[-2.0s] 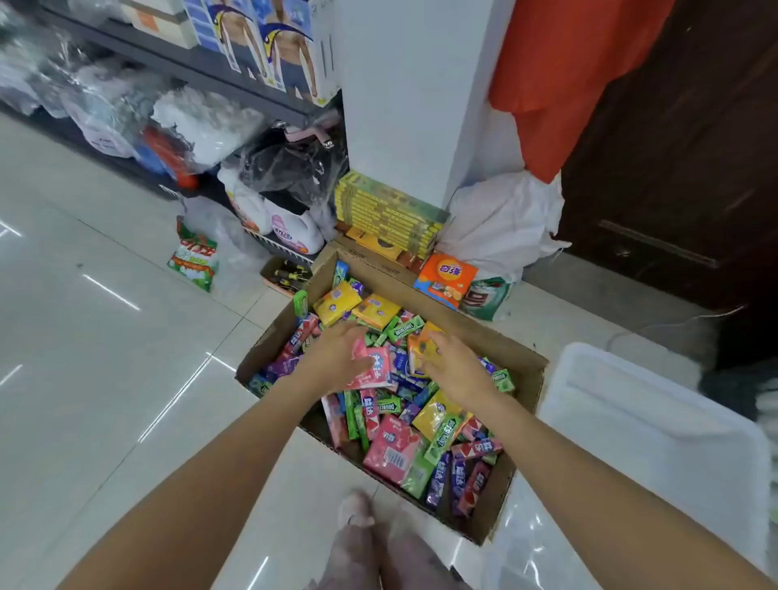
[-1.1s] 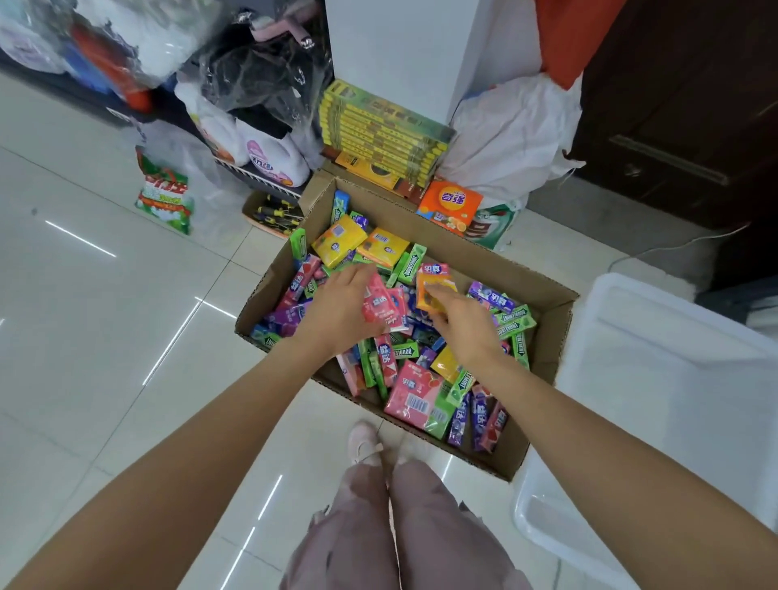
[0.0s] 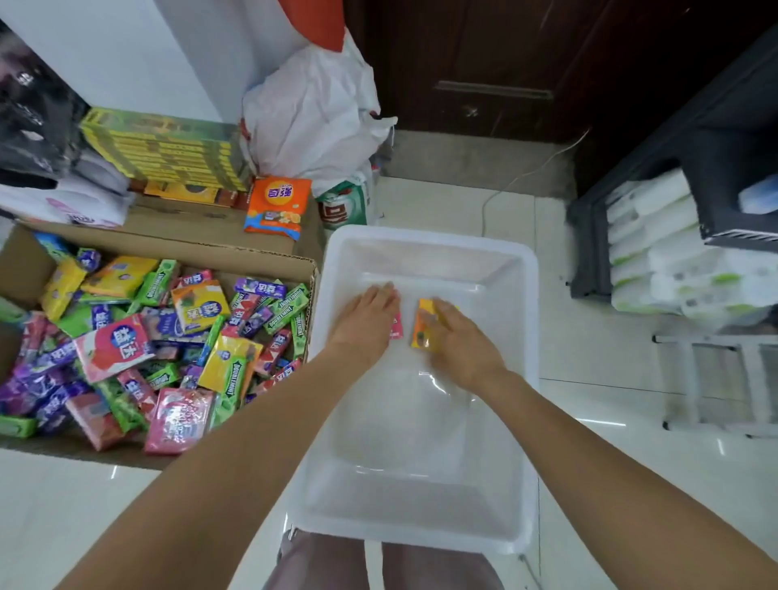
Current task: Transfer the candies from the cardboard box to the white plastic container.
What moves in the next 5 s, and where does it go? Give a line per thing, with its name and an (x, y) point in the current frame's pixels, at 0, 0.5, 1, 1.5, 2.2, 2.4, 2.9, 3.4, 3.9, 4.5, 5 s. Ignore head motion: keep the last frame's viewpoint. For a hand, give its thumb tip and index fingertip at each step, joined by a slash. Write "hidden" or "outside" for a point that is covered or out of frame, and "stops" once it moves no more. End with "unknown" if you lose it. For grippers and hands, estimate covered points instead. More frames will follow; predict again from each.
pink gum pack: (395, 319) (379, 316) stops
yellow gum pack: (63, 287) (63, 287) (63, 287) (66, 275) (123, 279) (284, 298) (393, 365) (364, 371) stops
yellow gum pack: (119, 276) (119, 276) (119, 276) (122, 277) (186, 262) (332, 272) (435, 347) stops
yellow gum pack: (201, 304) (201, 304) (201, 304) (201, 304) (201, 304) (201, 304) (201, 304) (201, 304) (193, 307) (184, 311) (182, 302)
left hand: (383, 323)/(398, 284) (240, 306)/(244, 289) (38, 307)/(24, 267) (66, 308)/(57, 262) (109, 290)/(127, 269) (264, 305)/(286, 283) (369, 377)/(391, 346) (304, 351)/(303, 316) (53, 338)/(41, 298) (116, 323)/(103, 279) (88, 306)/(117, 285)
right hand: (435, 347)/(424, 305) (288, 299)/(270, 270) (81, 298)/(91, 262) (124, 300)/(125, 271) (178, 277)/(177, 261) (331, 288)/(326, 279) (441, 382)/(421, 347) (353, 351)/(344, 324) (118, 328)/(124, 295) (193, 339)/(172, 295) (186, 305)/(188, 305)

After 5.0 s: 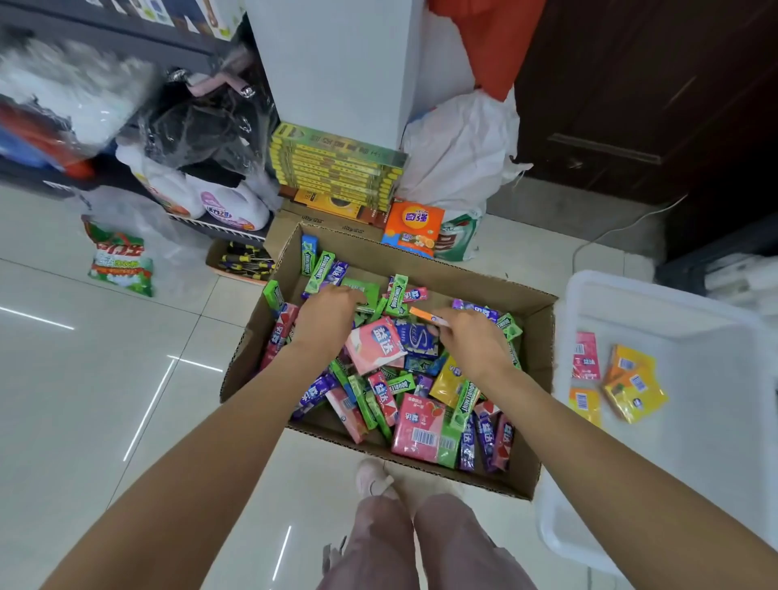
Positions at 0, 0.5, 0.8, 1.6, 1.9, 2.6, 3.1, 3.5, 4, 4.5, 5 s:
green gum pack: (361, 293) (378, 293) (501, 325) (594, 427) stops
yellow gum pack: (428, 317) (448, 329) (558, 339) (627, 451) (637, 449) stops
pink strawberry gum pack: (374, 344) (374, 344) (374, 344) (374, 344) (374, 344) (374, 344) (392, 345) (436, 344) (632, 384) (597, 383) (587, 382)
yellow gum pack: (449, 382) (449, 382) (449, 382) (449, 382) (449, 382) (449, 382) (451, 380) (515, 355) (670, 376) (643, 373) (646, 375)
left hand: (342, 308)/(362, 292) (364, 296)/(376, 279) (495, 329)/(492, 303) (579, 469)/(603, 424) (611, 450)/(611, 416) (395, 383)/(377, 331) (397, 373)/(370, 325) (440, 352)/(431, 324) (621, 386)/(625, 352) (595, 399)/(596, 357) (499, 363)/(498, 328)
right hand: (441, 321)/(433, 321) (463, 330)/(452, 314) (576, 346)/(568, 329) (655, 483)/(626, 447) (649, 464)/(632, 431) (457, 391)/(450, 347) (453, 376)/(448, 345) (529, 345)/(536, 340) (711, 389)/(694, 362) (642, 418)/(625, 383) (556, 354)/(528, 331)

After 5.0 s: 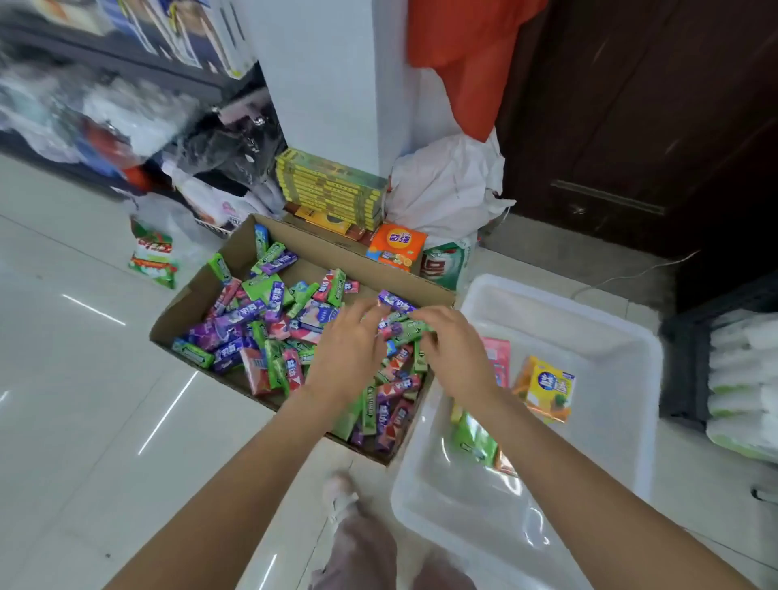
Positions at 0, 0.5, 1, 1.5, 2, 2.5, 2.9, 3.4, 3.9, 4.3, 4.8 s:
purple gum stick: (275, 298) (275, 298) (294, 292) (322, 282) (504, 349) (519, 376) (509, 373) stops
blue gum pack with green stick: (319, 315) (319, 315) (330, 320) (359, 305) (544, 383) (534, 402) (531, 408) (527, 416) stops
green gum pack: (261, 288) (261, 288) (261, 288) (261, 288) (261, 288) (261, 288) (261, 288) (261, 288) (280, 296) (285, 299) (285, 300)
bunch of red and green gum sticks: hidden hidden hidden hidden (340, 285) (340, 285) (340, 285) (340, 285) (319, 291) (325, 298) (328, 307)
left hand: (377, 335)/(384, 306) (276, 316)/(273, 284) (280, 308)/(291, 286) (305, 290)/(315, 274) (483, 363)/(496, 349) (502, 396)/(509, 366) (485, 361)/(489, 338) (278, 304)/(273, 281) stops
right hand: (428, 333)/(409, 311) (324, 330)/(327, 288) (329, 336)/(333, 295) (356, 325)/(365, 278) (532, 403)/(559, 360) (541, 426)/(546, 385) (516, 384)/(509, 354) (328, 314)/(329, 290) (303, 300)/(316, 282) (307, 313)/(329, 282) (318, 313)/(331, 300)

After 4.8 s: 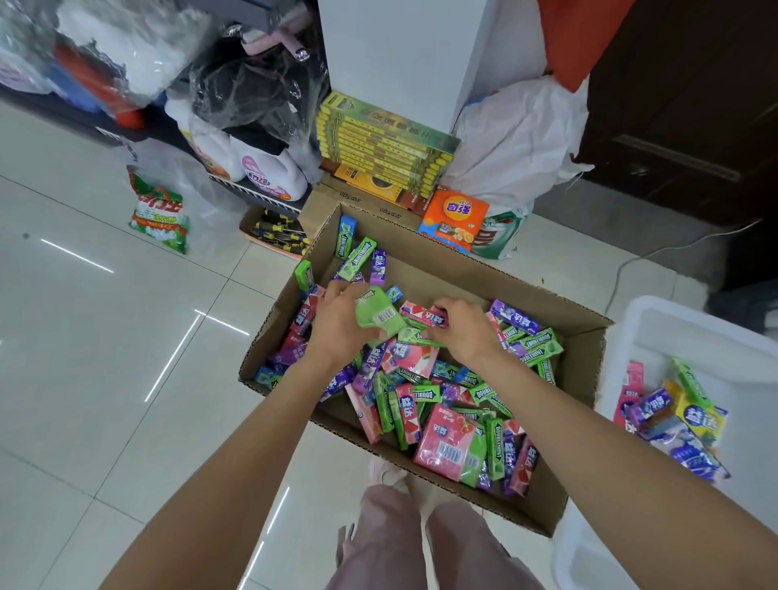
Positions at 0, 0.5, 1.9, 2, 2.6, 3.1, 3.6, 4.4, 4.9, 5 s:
green gum pack: (379, 313) (495, 332) (625, 404) (625, 404) (625, 404) (625, 404) (625, 404) (625, 404) hidden hidden
bunch of red and green gum sticks: (423, 316) (547, 321) (691, 423) (691, 423) (691, 423) (691, 423) (691, 423) hidden hidden hidden
bunch of purple and red gum sticks: hidden hidden hidden (377, 346) (374, 345) (377, 336) (388, 336) (674, 387) (659, 414) (647, 408)
pink gum pack with green stick: (411, 356) (411, 356) (411, 356) (411, 356) (411, 348) (412, 350) (420, 350) (722, 425) (713, 447) (712, 447)
left hand: (384, 329)/(369, 283) (494, 323)/(497, 294) (409, 356)/(399, 320) (392, 358)/(374, 309) (378, 358)/(357, 314) (383, 350)/(377, 307) (381, 355)/(382, 326) (691, 418)/(686, 396) (682, 419)/(683, 386) (690, 415)/(686, 385)
right hand: (422, 330)/(431, 310) (543, 336)/(558, 313) (481, 370)/(476, 330) (448, 361)/(450, 319) (414, 363)/(429, 331) (419, 360)/(427, 334) (420, 352)/(428, 338) (745, 434)/(755, 417) (751, 455)/(744, 416) (735, 446)/(727, 407)

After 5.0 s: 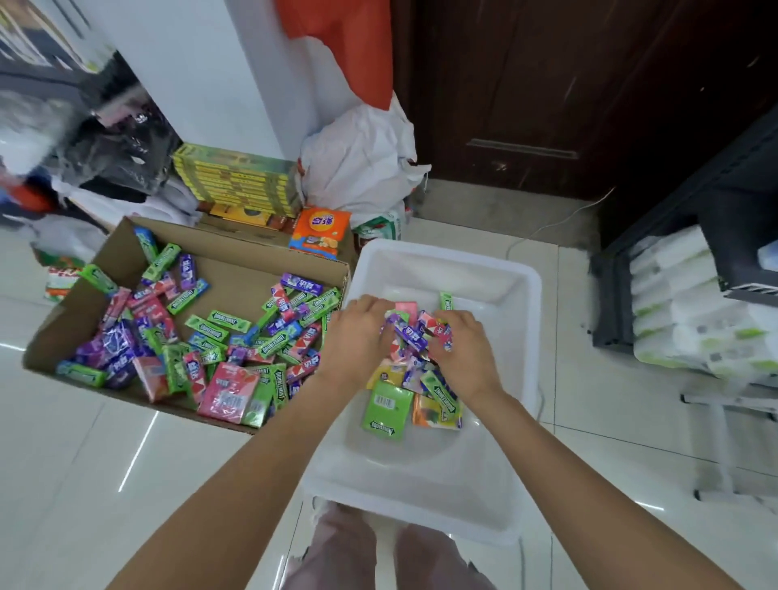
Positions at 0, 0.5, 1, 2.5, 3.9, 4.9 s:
bunch of red gum sticks: hidden hidden (158, 282) (171, 310) (418, 312) (415, 296)
bunch of green and purple gum sticks: (160, 263) (160, 263) (160, 263) (225, 287) (451, 327) (401, 338)
left hand: (389, 319)/(391, 298) (159, 296)/(155, 279) (160, 303)/(151, 262) (150, 305)/(165, 289) (399, 316)/(403, 309) (145, 338)/(124, 302)
right hand: (434, 338)/(432, 311) (226, 293)/(229, 269) (176, 311)/(166, 269) (217, 296)/(229, 277) (457, 339)/(464, 317) (188, 333)/(203, 295)

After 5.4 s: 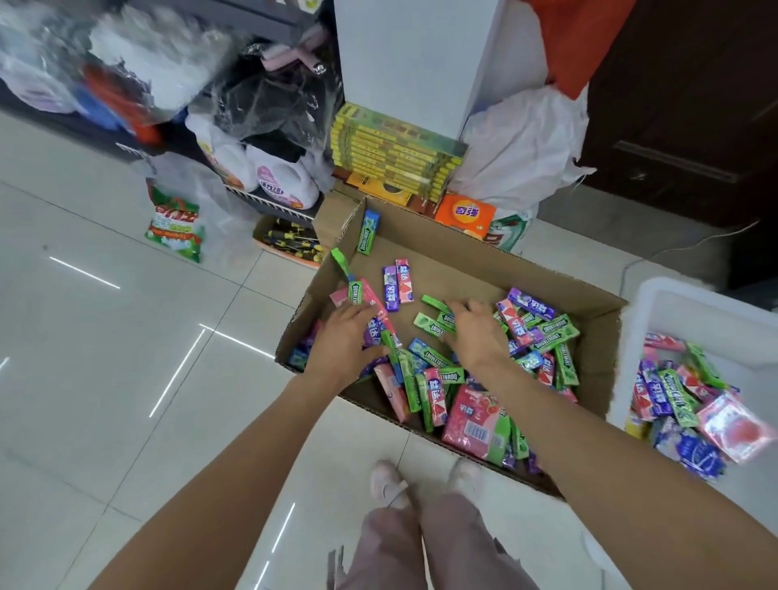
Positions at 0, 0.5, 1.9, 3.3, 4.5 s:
bunch of green and purple gum sticks: (357, 297) (362, 301) (433, 305) hidden hidden
bunch of green gum sticks: (438, 314) (435, 314) (470, 319) hidden hidden
left hand: (387, 344)/(374, 298) (375, 320)/(355, 288) (435, 318)/(428, 297) (582, 342)/(565, 317) (379, 290)/(378, 256)
right hand: (443, 331)/(448, 295) (435, 337)/(451, 305) (469, 335)/(483, 298) (669, 365)/(652, 328) (406, 278)/(399, 251)

